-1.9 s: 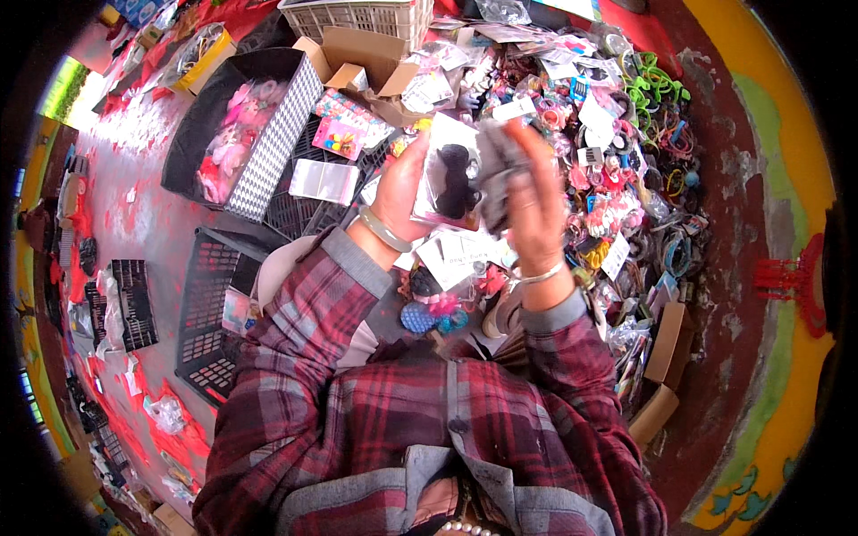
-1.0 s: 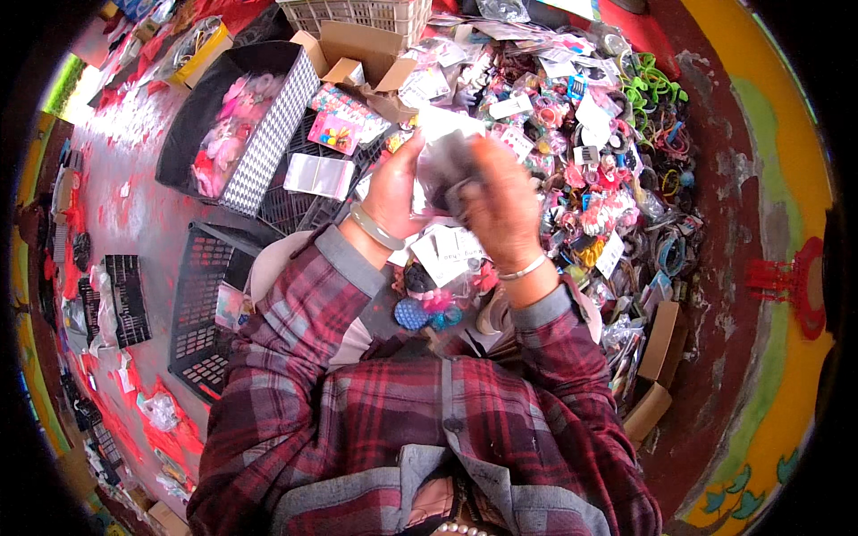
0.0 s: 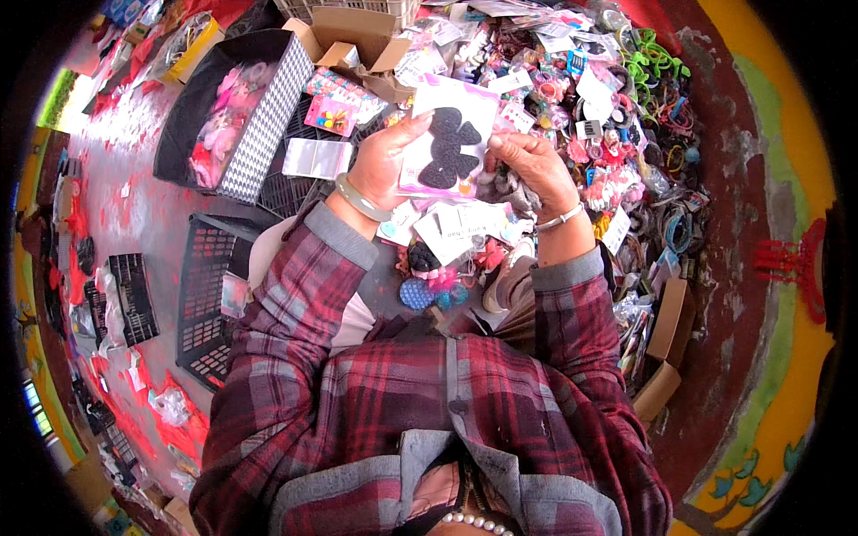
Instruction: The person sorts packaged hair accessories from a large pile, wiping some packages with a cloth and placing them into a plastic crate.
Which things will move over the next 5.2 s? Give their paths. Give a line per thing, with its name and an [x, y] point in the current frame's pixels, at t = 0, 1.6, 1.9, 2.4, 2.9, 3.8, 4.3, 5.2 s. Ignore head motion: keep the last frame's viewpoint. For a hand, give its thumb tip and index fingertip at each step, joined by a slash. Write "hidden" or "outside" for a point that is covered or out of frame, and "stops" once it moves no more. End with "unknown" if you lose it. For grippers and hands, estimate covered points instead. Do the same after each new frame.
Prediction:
gray wiping cloth: [507, 181] [483, 236] [468, 236] [476, 245] [488, 226] [595, 185] [592, 190] [447, 140]
black bow hair accessory packet: [449, 139] [279, 343] [293, 349] [289, 341] [283, 357] hidden hidden hidden
black bow hair accessory packet: hidden hidden hidden hidden hidden [472, 206] [475, 203] [430, 133]
left hand: [425, 111]/[460, 112] [260, 345]/[261, 343] [279, 354]/[280, 351] [279, 346]/[278, 341] [261, 342]/[261, 338] [469, 244]/[465, 211] [461, 224]/[459, 206] [405, 129]/[449, 132]
right hand: [495, 139]/[489, 156] [469, 201]/[465, 206] [451, 202]/[451, 207] [459, 208]/[459, 212] [486, 197]/[478, 195] [629, 161]/[610, 145] [623, 167]/[606, 154] [435, 195]/[423, 157]

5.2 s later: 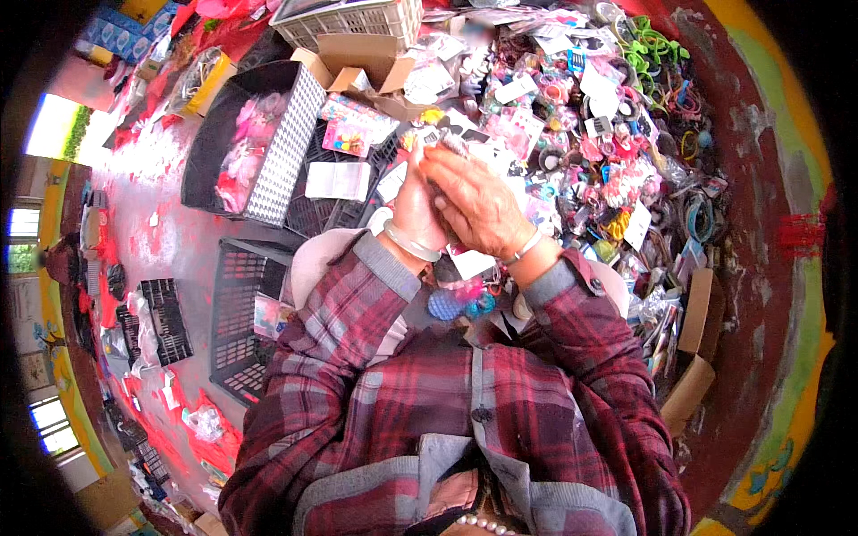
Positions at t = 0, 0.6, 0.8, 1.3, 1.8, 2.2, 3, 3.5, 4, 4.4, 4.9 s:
gray wiping cloth: [449, 150] [435, 164] [449, 148] [512, 142] [445, 166] [475, 146] [415, 173] [485, 164] [484, 193] [445, 152] [438, 171]
black bow hair accessory packet: [432, 145] [420, 144] [427, 150] [447, 175] [439, 169] [463, 197] [407, 143] [425, 149] [426, 140] [423, 140] [441, 138]
left hand: [411, 144]/[451, 142] [379, 132]/[434, 127] [403, 146]/[445, 140] [411, 131]/[444, 125] [411, 141]/[461, 134] [425, 141]/[470, 135] [358, 129]/[407, 108] [372, 123]/[409, 106] [363, 122]/[403, 105] [399, 125]/[430, 120] [402, 131]/[442, 122]
right hand: [444, 202]/[428, 168] [435, 203]/[421, 173] [434, 190]/[423, 158] [534, 120]/[527, 114] [448, 172]/[443, 143] [488, 132]/[488, 124] [425, 193]/[423, 156] [499, 135]/[496, 128] [492, 136]/[466, 130] [455, 181]/[442, 163] [454, 175]/[454, 133]

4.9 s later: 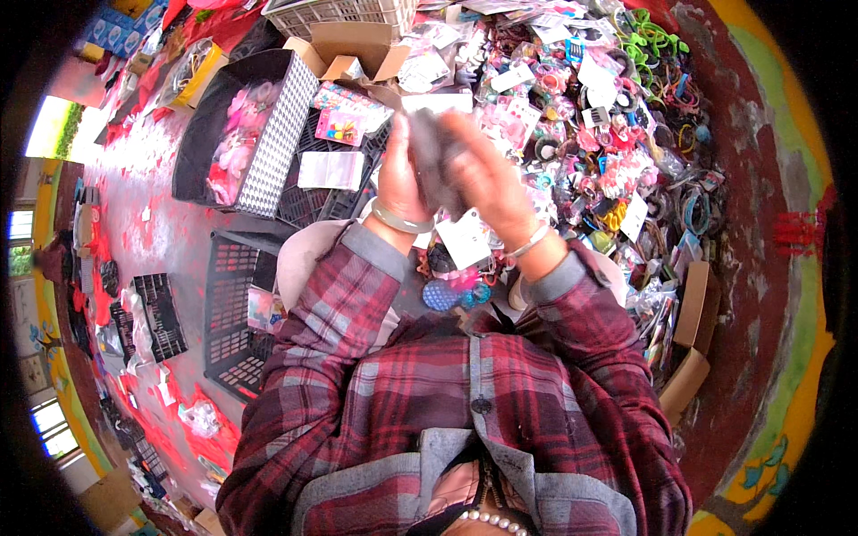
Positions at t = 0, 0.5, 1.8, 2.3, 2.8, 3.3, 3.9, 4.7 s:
gray wiping cloth: [433, 161] [454, 149] [428, 150] [514, 130] [437, 148] [412, 188] [457, 231] [490, 227]
black bow hair accessory packet: [436, 127] [445, 185] [431, 167] [438, 152] [433, 174] [385, 133] [403, 145] [223, 317]
left hand: [395, 120]/[436, 111] [406, 130]/[457, 118] [398, 128]/[444, 114] [420, 134]/[448, 124] [413, 129]/[451, 120] [337, 107]/[381, 82] [337, 149]/[367, 118] [217, 329]/[216, 326]
right hand: [450, 165]/[449, 122] [457, 142]/[464, 103] [435, 168]/[433, 127] [535, 105]/[533, 93] [437, 158]/[440, 121] [439, 204]/[418, 201] [455, 184]/[445, 192] [480, 184]/[472, 181]

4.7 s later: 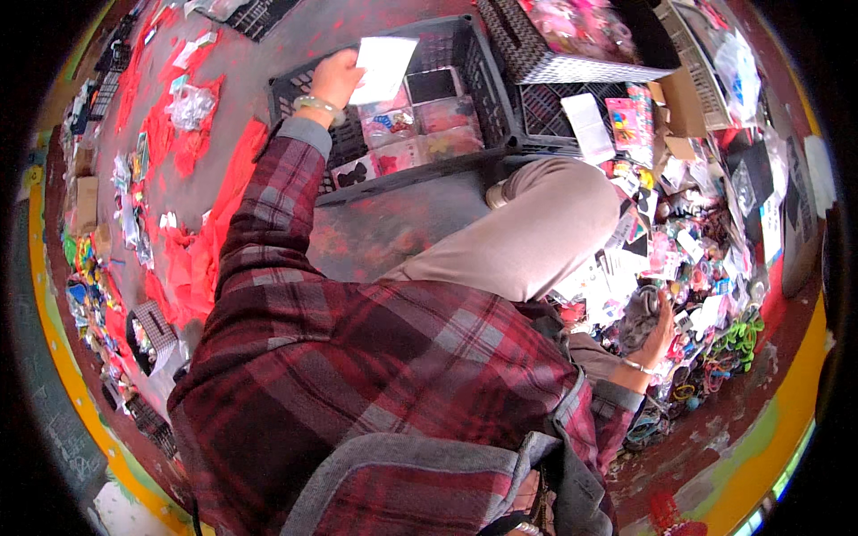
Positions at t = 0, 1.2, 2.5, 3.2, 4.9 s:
gray wiping cloth: [638, 319] [623, 314] [639, 320] [687, 349] [677, 338]
black bow hair accessory packet: [382, 70] [351, 150] hidden hidden hidden
left hand: [363, 69]/[362, 65] [350, 151]/[346, 134] [440, 75]/[431, 76] [650, 218]/[639, 221] [567, 238]/[560, 233]
right hand: [669, 302]/[662, 290] [641, 281]/[631, 278] [665, 302]/[654, 295] [712, 356]/[712, 347] [700, 335]/[700, 323]

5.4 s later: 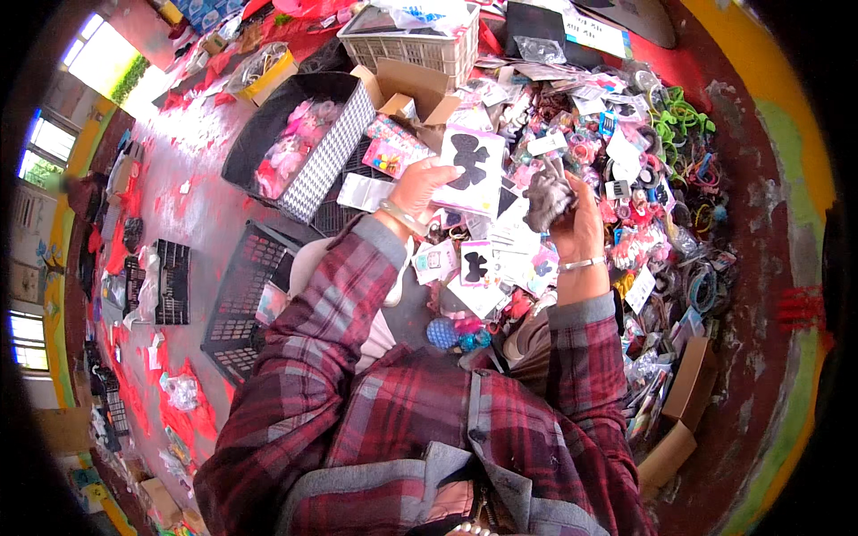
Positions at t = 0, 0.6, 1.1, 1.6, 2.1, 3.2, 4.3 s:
gray wiping cloth: [547, 197] [525, 157] [473, 153] [448, 175] [520, 186] [500, 156] [481, 172]
black bow hair accessory packet: [469, 170] [446, 173] [462, 201] [441, 183] [460, 177] [476, 188] [463, 190]
left hand: [460, 171]/[470, 165] [434, 158]/[462, 144] [450, 152]/[488, 150] [429, 152]/[467, 154] [449, 160]/[465, 154] [452, 158]/[485, 179] [454, 160]/[485, 156]
right hand: [576, 177]/[560, 168] [536, 160]/[551, 132] [479, 169]/[488, 141] [448, 202]/[444, 164] [538, 160]/[526, 149] [503, 178]/[508, 145] [487, 169]/[500, 144]

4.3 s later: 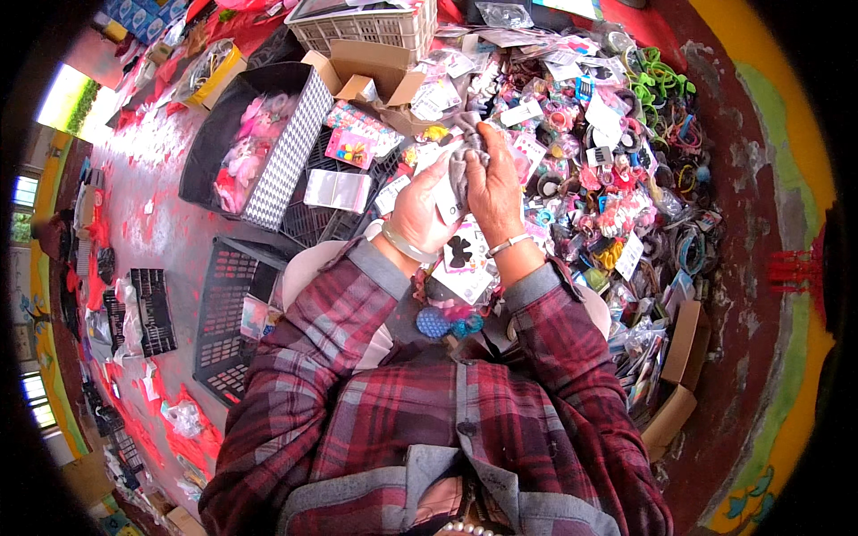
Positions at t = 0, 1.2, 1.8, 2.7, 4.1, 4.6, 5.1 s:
gray wiping cloth: [464, 161] [521, 159] [508, 180] [506, 196] [510, 183] [545, 192] [520, 209]
black bow hair accessory packet: [445, 184] [438, 158] [458, 166] [445, 170] [456, 196] [426, 168] [437, 165]
left hand: [432, 152]/[466, 143] [405, 144]/[439, 127] [439, 158]/[449, 147] [424, 167]/[422, 167] [442, 188]/[435, 184] [399, 155]/[411, 149] [406, 155]/[418, 147]
right hand: [471, 158]/[482, 127] [547, 130]/[518, 110] [502, 156]/[511, 136] [490, 172]/[491, 139] [495, 172]/[497, 166] [534, 179]/[537, 169] [491, 180]/[493, 180]

